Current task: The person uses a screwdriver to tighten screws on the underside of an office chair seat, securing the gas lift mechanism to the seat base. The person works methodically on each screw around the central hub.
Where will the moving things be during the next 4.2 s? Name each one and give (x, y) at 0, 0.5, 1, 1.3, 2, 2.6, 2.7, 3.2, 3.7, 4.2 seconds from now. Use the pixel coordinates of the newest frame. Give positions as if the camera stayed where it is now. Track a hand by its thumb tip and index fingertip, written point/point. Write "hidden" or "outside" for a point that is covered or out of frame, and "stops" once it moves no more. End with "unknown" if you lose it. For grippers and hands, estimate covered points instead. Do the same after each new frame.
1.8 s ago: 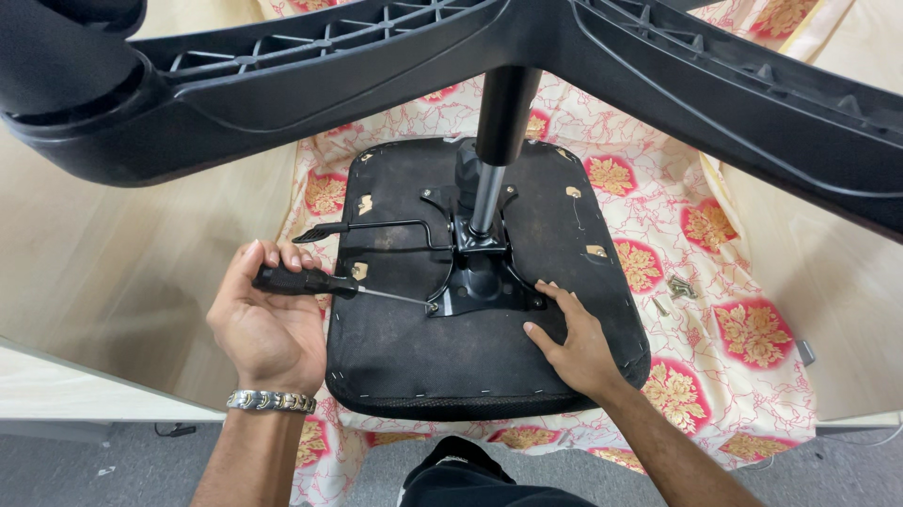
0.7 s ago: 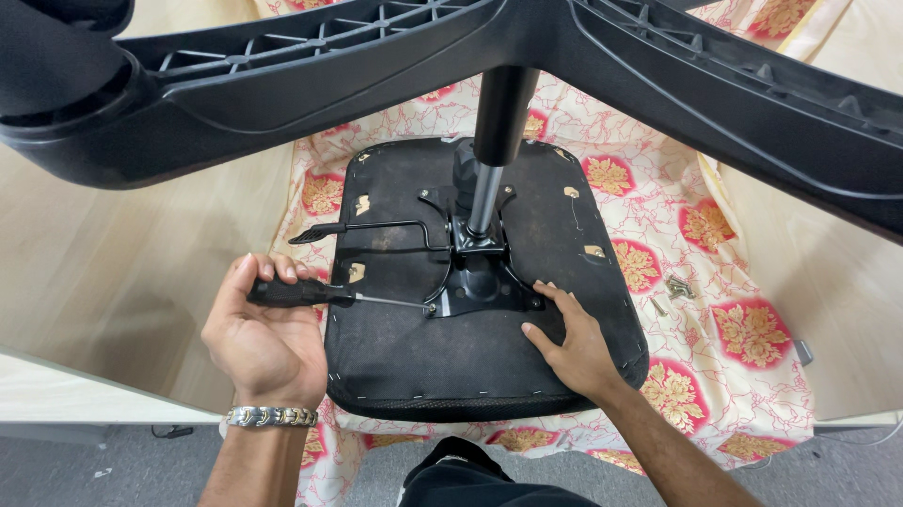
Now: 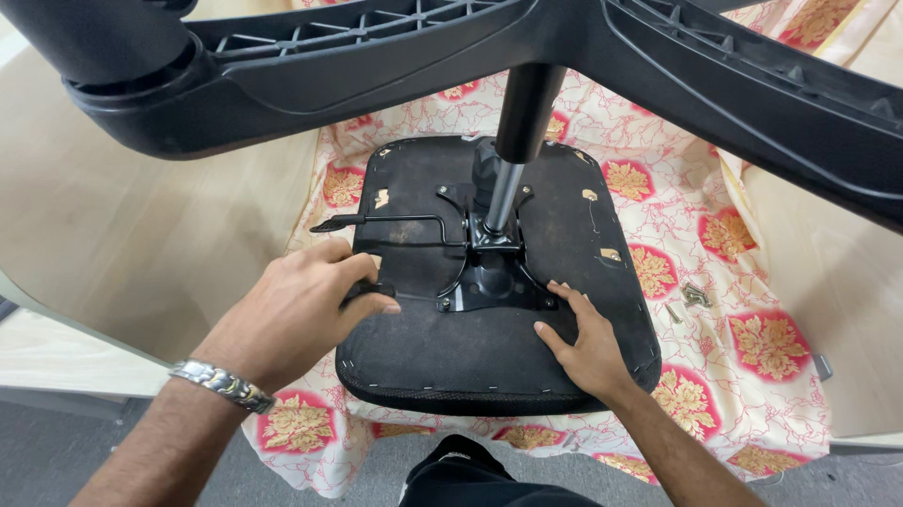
black-handled screwdriver: (375, 290) (371, 302) (399, 269) (446, 264) (453, 219) (470, 216) (506, 219) (592, 302) (565, 320) (556, 317)
left hand: (391, 305)/(374, 276) (378, 307)/(329, 312) (395, 270)/(372, 245) (458, 220)/(428, 205) (450, 184)/(468, 152) (453, 227)/(428, 220) (439, 265)/(428, 261) (447, 313)/(446, 304) (450, 302)/(442, 299) (448, 305)/(439, 298)
right hand: (539, 325)/(551, 285) (539, 324)/(551, 284) (542, 324)/(553, 284) (491, 280)/(504, 234) (450, 220)/(444, 197) (455, 242)/(463, 199) (490, 241)/(504, 197) (626, 301)/(631, 295) (595, 327)/(607, 320) (585, 322)/(593, 323)

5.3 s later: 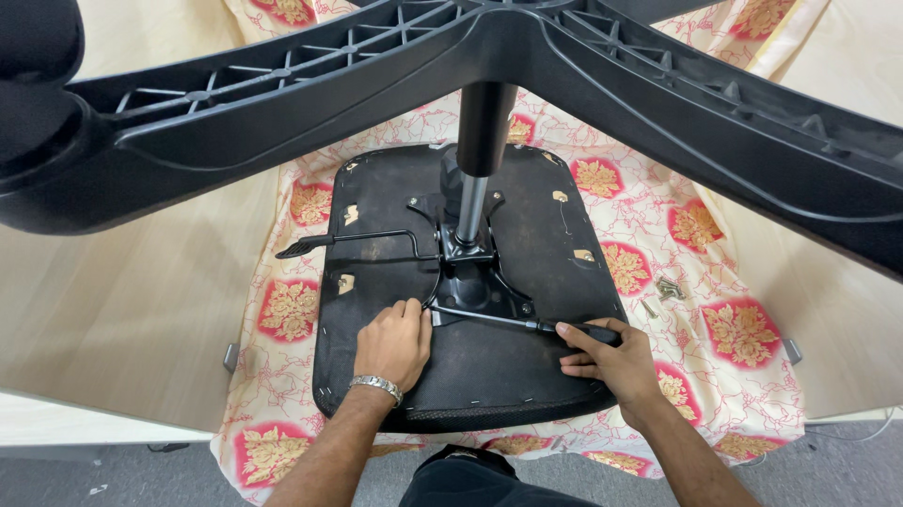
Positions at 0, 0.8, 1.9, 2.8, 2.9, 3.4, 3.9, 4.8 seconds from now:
black-handled screwdriver: (536, 324) (535, 326) (523, 289) (530, 302) stops
left hand: (428, 313)/(414, 321) (429, 308)/(412, 318) (421, 329)/(415, 318) (426, 321)/(420, 314) (424, 316)/(419, 314) (428, 322)/(410, 318) (425, 322)/(419, 318) (425, 330)/(416, 318)
right hand: (564, 326)/(573, 332) (563, 328)/(573, 334) (570, 277)/(580, 256) (575, 295)/(587, 293) stops

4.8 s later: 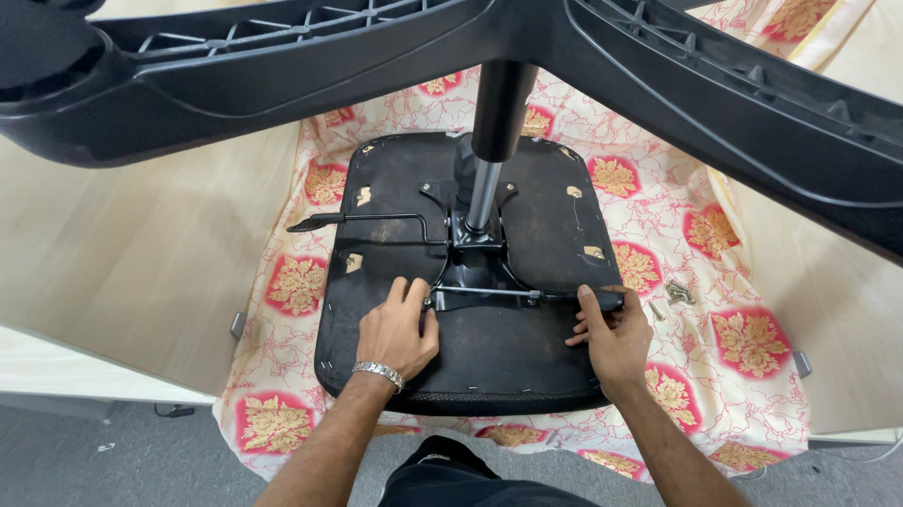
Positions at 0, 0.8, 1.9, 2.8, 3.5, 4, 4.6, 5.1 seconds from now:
black-handled screwdriver: (536, 294) (538, 295) (539, 296) (564, 281) (550, 309) (574, 311) (582, 318) (648, 384)
small metal screw: (427, 301) hidden hidden (470, 321) (516, 312) (539, 329) (536, 329) (639, 308)
left hand: (431, 311)/(422, 299) (427, 282)/(417, 302) (421, 288)/(410, 307) (464, 307)/(462, 306) (511, 311)/(516, 311) (536, 114)/(486, 53) (531, 98)/(495, 80) (466, 224)/(436, 200)
right hand: (583, 290)/(593, 294) (585, 290)/(594, 295) (587, 289)/(594, 297) (524, 293)/(534, 298) (520, 322)/(520, 311) (543, 324)/(545, 314) (542, 321)/(545, 318) (648, 311)/(655, 326)

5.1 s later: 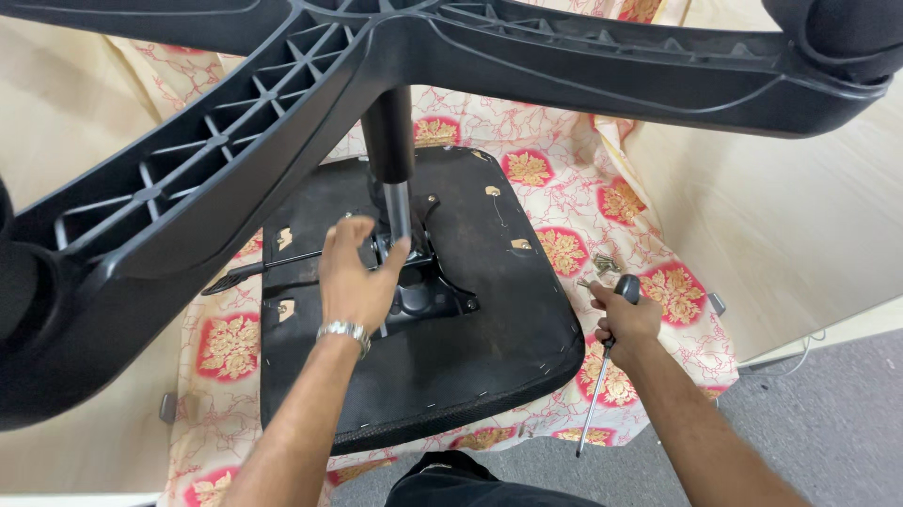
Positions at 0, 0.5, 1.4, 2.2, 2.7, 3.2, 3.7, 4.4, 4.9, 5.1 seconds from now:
black-handled screwdriver: (608, 352) (613, 352) (565, 237) (606, 339) (610, 331) (597, 335) (591, 338) (612, 374) (599, 373) (609, 366)
black office chair with wheeled base: (409, 268) (409, 268) (409, 268) (414, 265) (420, 266) (411, 265) (415, 260) (443, 262) (434, 247) (425, 250)
left hand: (406, 244)/(372, 227) (360, 354)/(330, 314) (362, 355)/(295, 324) (332, 365)/(279, 381) (329, 356)/(277, 381) (321, 331)/(279, 361) (326, 331)/(261, 340) (334, 309)/(289, 322) (326, 272)/(280, 280) (321, 274)/(274, 281)
right hand: (592, 286)/(601, 298) (602, 287)/(607, 301) (534, 206)/(549, 220) (538, 278)/(575, 289) (534, 278)/(575, 287) (535, 280)/(550, 294) (548, 290)/(554, 294) (576, 320)/(582, 321) (548, 318)/(573, 336) (533, 316)/(557, 329)

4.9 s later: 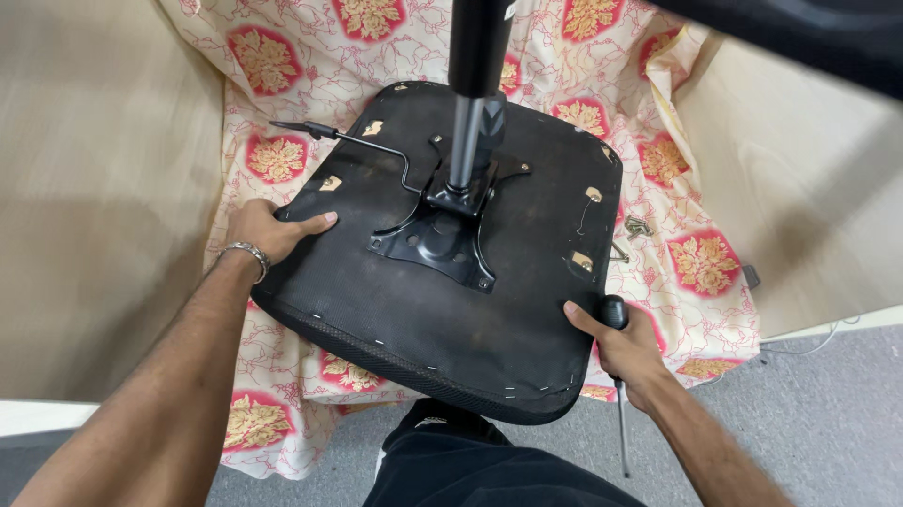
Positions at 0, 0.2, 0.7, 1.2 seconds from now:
black-handled screwdriver: (618, 377) (629, 372) (597, 244) (535, 149)
left hand: (332, 223)/(279, 224) (326, 225)/(273, 225) (321, 293)/(212, 299) (391, 317)/(307, 355)
right hand: (571, 311)/(594, 334) (554, 306)/(576, 323) (560, 264)/(603, 269) (462, 118)/(488, 88)

